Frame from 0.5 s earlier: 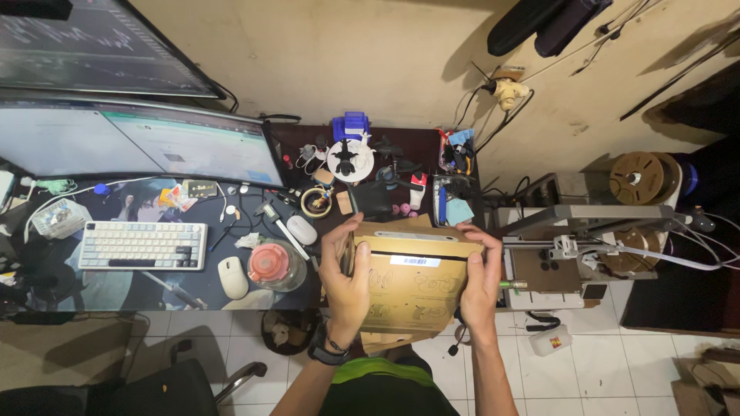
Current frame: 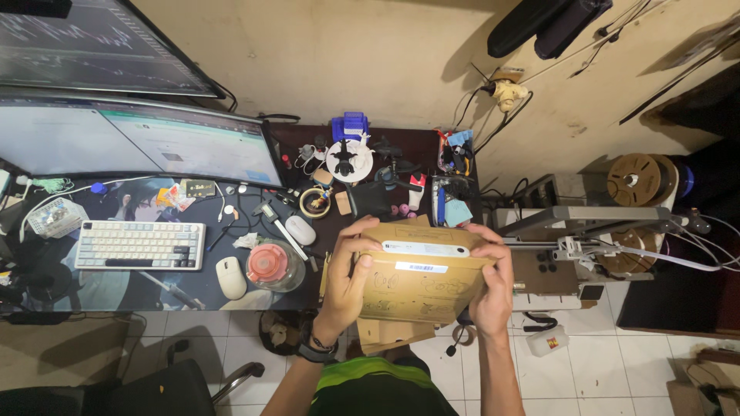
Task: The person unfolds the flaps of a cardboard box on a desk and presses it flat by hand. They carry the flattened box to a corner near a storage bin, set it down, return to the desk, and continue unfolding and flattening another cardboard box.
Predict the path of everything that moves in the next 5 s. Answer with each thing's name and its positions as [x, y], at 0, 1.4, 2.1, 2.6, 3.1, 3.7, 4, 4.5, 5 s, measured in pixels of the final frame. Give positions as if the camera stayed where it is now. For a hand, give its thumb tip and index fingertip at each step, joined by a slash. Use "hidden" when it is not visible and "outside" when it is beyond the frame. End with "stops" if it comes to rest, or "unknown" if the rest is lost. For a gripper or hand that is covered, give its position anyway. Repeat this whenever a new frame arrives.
brown cardboard box with white barcode label: [421, 275] [428, 237] [405, 210] [422, 240] stops
left hand: [370, 255]/[376, 248] [407, 251]/[387, 239] [350, 246]/[355, 230] [368, 273]/[352, 202] [375, 265]/[359, 217] [376, 266]/[357, 226] [379, 266]/[362, 226] [378, 264]/[366, 227] [378, 268]/[378, 235]
right hand: [485, 264]/[476, 257] [417, 245]/[427, 228] [443, 260]/[461, 229] [453, 277]/[475, 238] [467, 258]/[491, 228] [467, 248]/[490, 219] [465, 248]/[497, 217] [463, 250]/[477, 247] [467, 256]/[477, 252]

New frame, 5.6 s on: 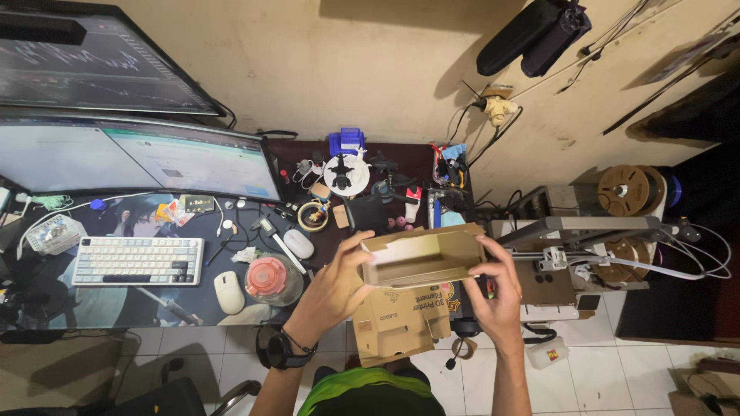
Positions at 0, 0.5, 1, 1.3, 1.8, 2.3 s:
brown cardboard box with white barcode label: [423, 257] [426, 268] [426, 271] [423, 268] [426, 265] [430, 262]
left hand: [373, 288]/[367, 255] [386, 299]/[369, 268] [389, 303]/[377, 268] [390, 298]/[379, 266] [391, 298]/[390, 271] [385, 295]/[395, 262]
right hand: [465, 277]/[476, 272] [463, 288]/[489, 239] [463, 292]/[477, 274] [465, 291]/[476, 280] [473, 290]/[480, 285] [472, 293]/[481, 288]

